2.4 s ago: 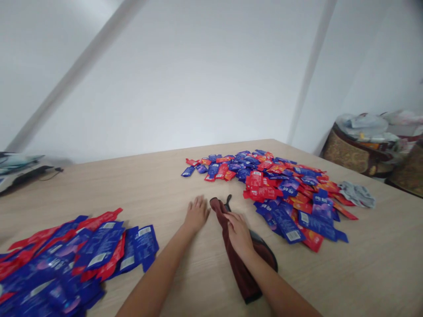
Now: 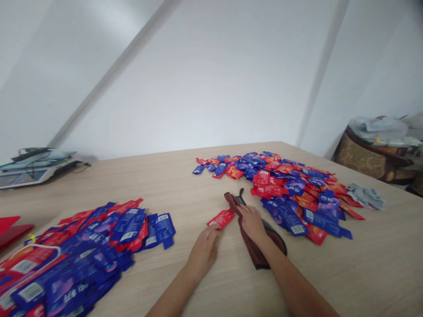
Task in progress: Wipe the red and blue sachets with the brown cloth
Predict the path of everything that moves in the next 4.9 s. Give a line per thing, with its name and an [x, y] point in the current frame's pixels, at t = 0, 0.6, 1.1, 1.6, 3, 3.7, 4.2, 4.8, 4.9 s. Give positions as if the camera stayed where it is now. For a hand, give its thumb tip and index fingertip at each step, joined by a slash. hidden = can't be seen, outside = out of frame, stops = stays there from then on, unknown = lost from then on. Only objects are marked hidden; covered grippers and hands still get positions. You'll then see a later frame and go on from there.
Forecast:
brown cloth: [252, 238] [239, 256] [249, 240] [251, 238] [241, 261] [253, 250] [249, 246] [248, 242] [248, 241]
red sachet: [221, 219] [228, 218] [223, 230] [224, 229] [219, 231] [221, 223] stops
left hand: [215, 243]/[223, 232] [215, 224]/[220, 230] [216, 225]/[218, 234] [216, 225]/[218, 235] [215, 223]/[216, 228] [216, 223]/[216, 226] [215, 224]/[216, 226] [221, 228]/[218, 231] [221, 228]/[218, 230]
right hand: [246, 216]/[236, 206] [226, 231]/[217, 218] [240, 218]/[233, 207] [242, 222]/[230, 209] [227, 237]/[218, 220] [245, 221]/[234, 216] [242, 220]/[234, 212] stops

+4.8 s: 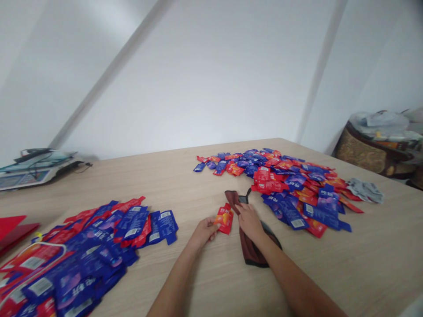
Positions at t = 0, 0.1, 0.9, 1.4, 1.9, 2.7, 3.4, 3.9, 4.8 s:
brown cloth: [249, 236] [249, 236] [249, 238] [246, 244] [252, 232] [250, 232] [247, 226] [239, 208] [250, 228]
red sachet: [225, 219] [225, 218] [227, 220] [230, 221] [229, 219] [160, 224] [163, 247] stops
blue sachet: [221, 166] [221, 166] [221, 166] [221, 166] [221, 166] [221, 166] [221, 166] [220, 163] [224, 200]
left hand: [222, 223]/[219, 226] [223, 223]/[219, 225] [223, 229]/[227, 235] [222, 229]/[225, 232] [230, 231]/[231, 217] [168, 232]/[168, 236] [221, 195]/[218, 188] [224, 177]/[224, 172] [225, 210]/[220, 204]
right hand: [242, 214]/[236, 204] [242, 214]/[236, 205] [240, 219]/[230, 211] [235, 224]/[222, 218] [245, 211]/[237, 203] [243, 212]/[236, 204] [239, 206]/[231, 200] [238, 207]/[229, 199] [242, 206]/[236, 198]

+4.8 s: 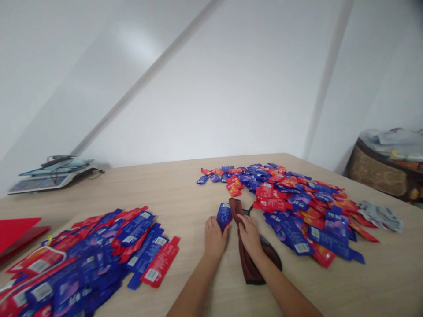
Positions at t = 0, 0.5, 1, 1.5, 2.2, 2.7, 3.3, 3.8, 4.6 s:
brown cloth: [250, 248] [244, 262] [239, 266] [251, 248] [245, 261] [251, 248] [246, 251] [256, 243] [248, 251]
blue sachet: [224, 216] [229, 221] [235, 227] [229, 234] [223, 236] [227, 231] [226, 234] [228, 229] [226, 233]
right hand: [243, 223]/[237, 214] [232, 240]/[220, 236] [230, 238]/[220, 226] [244, 228]/[235, 218] [235, 235]/[224, 222] [242, 231]/[232, 219] [239, 231]/[230, 221] [257, 223]/[253, 210] [242, 232]/[232, 218]

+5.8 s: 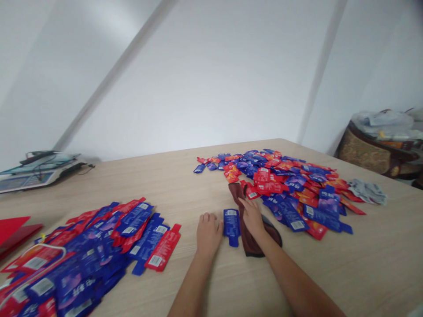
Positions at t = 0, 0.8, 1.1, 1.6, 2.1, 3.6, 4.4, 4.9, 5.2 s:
brown cloth: [250, 225] [251, 226] [252, 226] [249, 228] [246, 224] [235, 251] [251, 225] [237, 238] [243, 239]
blue sachet: [231, 225] [163, 215] [156, 214] stops
red sachet: [250, 189] [250, 189] [249, 188] [230, 198] [217, 215] [228, 215] [221, 215] [218, 222] [219, 223]
left hand: [221, 222]/[220, 221] [165, 225]/[167, 214] [159, 222]/[158, 213] [172, 217]/[175, 207] [215, 222]/[209, 213] [219, 229]/[217, 231] [212, 224]/[215, 218] [217, 224]/[210, 220] [217, 226]/[211, 220]
right hand: [247, 210]/[239, 199] [248, 208]/[243, 196] [249, 202]/[254, 189] [236, 207]/[234, 200] [247, 203]/[242, 195] [224, 231]/[212, 220] [252, 207]/[247, 195] [232, 222]/[221, 212] [235, 222]/[224, 211]

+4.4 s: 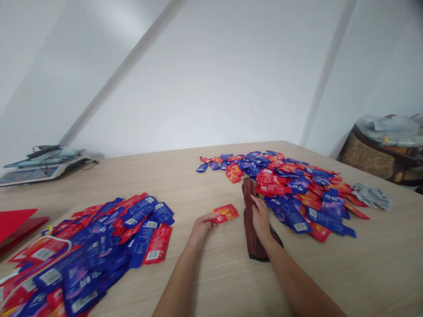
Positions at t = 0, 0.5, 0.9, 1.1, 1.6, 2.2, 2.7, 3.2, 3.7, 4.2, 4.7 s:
brown cloth: [254, 225] [239, 238] [245, 238] [243, 238] [242, 243] [241, 247] [253, 242] [252, 235] [252, 235] [251, 232] [249, 226]
red sachet: [225, 214] [221, 221] [223, 222] [222, 222] [221, 223] [221, 224] [227, 223] [225, 222] [199, 217] [157, 228] [163, 228]
right hand: [255, 207]/[250, 195] [235, 221]/[224, 211] [238, 221]/[227, 210] [236, 222]/[226, 213] [222, 227]/[213, 221] [232, 226]/[223, 216] [245, 218]/[237, 211] [247, 216]/[238, 208] [247, 215]/[239, 207] [249, 211]/[242, 202] [251, 207]/[247, 197]

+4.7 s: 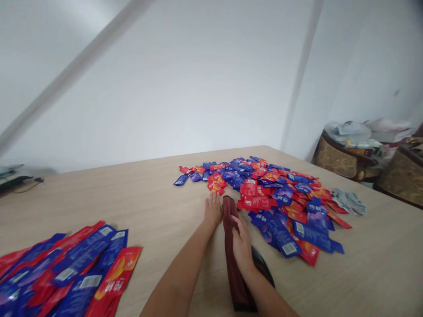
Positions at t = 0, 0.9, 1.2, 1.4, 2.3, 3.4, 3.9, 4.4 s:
brown cloth: [235, 255] [219, 300] [223, 292] [230, 271] [228, 282] [232, 269] [229, 272] [224, 276]
red sachet: [216, 184] [209, 245] [215, 240] [207, 259] [210, 254] [202, 255] [197, 252] [200, 258]
left hand: [221, 207]/[219, 195] [192, 296]/[207, 293] [201, 291]/[209, 265] [202, 291]/[210, 270] [210, 262]/[206, 250] [196, 254]/[194, 259] [191, 260]/[192, 253] [197, 265]/[195, 261]
right hand: [236, 231]/[231, 218] [207, 271]/[190, 266] [208, 264]/[193, 255] [220, 248]/[207, 239] [218, 253]/[205, 241] [224, 243]/[216, 230] [221, 248]/[210, 235] [214, 251]/[204, 241]

